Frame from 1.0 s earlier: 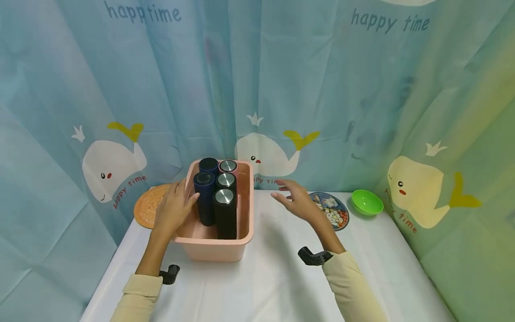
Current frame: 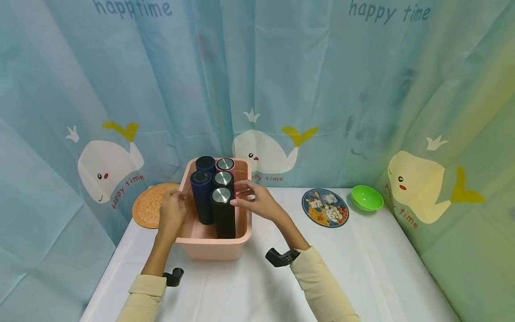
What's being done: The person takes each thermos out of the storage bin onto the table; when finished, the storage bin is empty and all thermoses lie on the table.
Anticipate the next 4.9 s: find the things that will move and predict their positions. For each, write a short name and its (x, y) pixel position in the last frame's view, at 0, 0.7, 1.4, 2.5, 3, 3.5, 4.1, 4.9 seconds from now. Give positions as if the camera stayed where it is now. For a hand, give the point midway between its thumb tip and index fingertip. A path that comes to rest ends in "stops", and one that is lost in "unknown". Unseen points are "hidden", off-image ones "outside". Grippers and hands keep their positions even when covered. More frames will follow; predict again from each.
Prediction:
black thermos with silver top: (224, 215) (224, 215) (224, 215) (224, 215) (224, 215) (226, 207) (231, 183) (266, 170)
right hand: (244, 194) (236, 197) (232, 199) (231, 202) (229, 203) (234, 188) (243, 161) (280, 147)

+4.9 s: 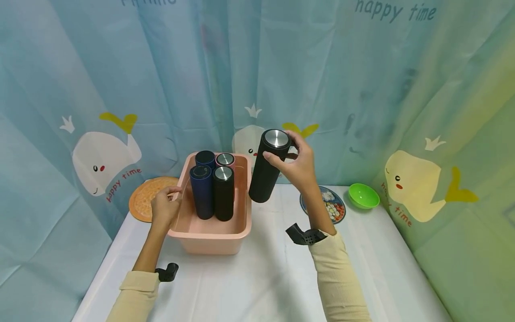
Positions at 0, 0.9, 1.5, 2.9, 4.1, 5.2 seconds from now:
black thermos with silver top: (268, 166) (272, 191) (270, 194) hidden (269, 196) (270, 195)
right hand: (283, 143) (284, 172) (282, 178) unknown

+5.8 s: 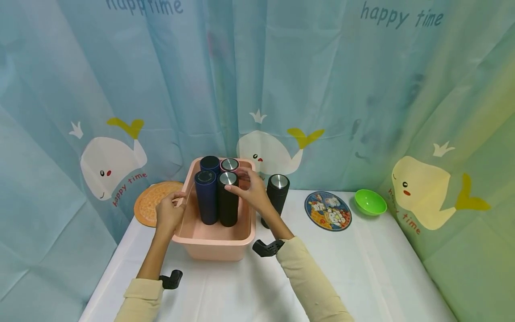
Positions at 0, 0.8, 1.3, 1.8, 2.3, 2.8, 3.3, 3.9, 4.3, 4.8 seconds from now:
black thermos with silver top: (229, 199) (229, 199) (229, 200) (228, 199) (228, 199) (228, 201) (230, 202) (229, 199) (228, 192) (235, 181)
right hand: (243, 178) (239, 181) (239, 181) (238, 182) (238, 183) (238, 185) (239, 185) (238, 181) (239, 172) (247, 159)

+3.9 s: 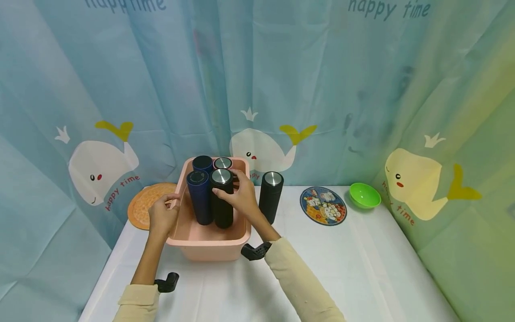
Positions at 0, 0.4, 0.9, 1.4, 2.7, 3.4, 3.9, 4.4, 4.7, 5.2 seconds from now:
black thermos with silver top: (223, 199) (221, 191) (228, 181) (247, 174) (294, 195) (291, 201) stops
right hand: (231, 180) (231, 171) (239, 158) (262, 148) (310, 173) (308, 182) stops

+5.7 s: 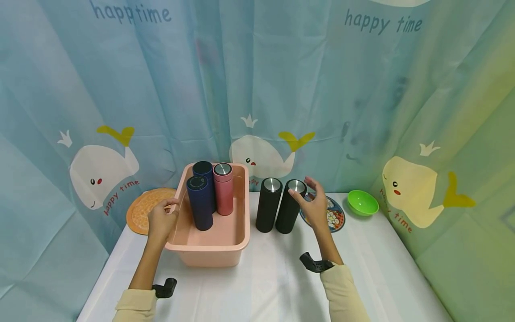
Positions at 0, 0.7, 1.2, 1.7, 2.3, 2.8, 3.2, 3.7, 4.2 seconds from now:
right hand: (309, 184) (304, 171) (272, 167) (238, 177) (220, 187) (212, 188) stops

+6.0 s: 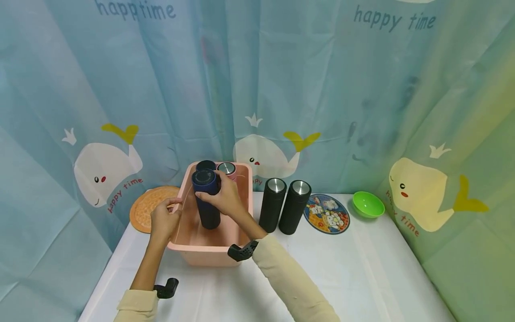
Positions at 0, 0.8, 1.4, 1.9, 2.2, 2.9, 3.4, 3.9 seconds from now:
navy blue thermos: (207, 199) (214, 183) (240, 172) (265, 177) (272, 186) (277, 213) (275, 221) (273, 224)
right hand: (215, 182) (223, 164) (252, 149) (278, 155) (286, 165) (291, 196) (289, 206) (287, 209)

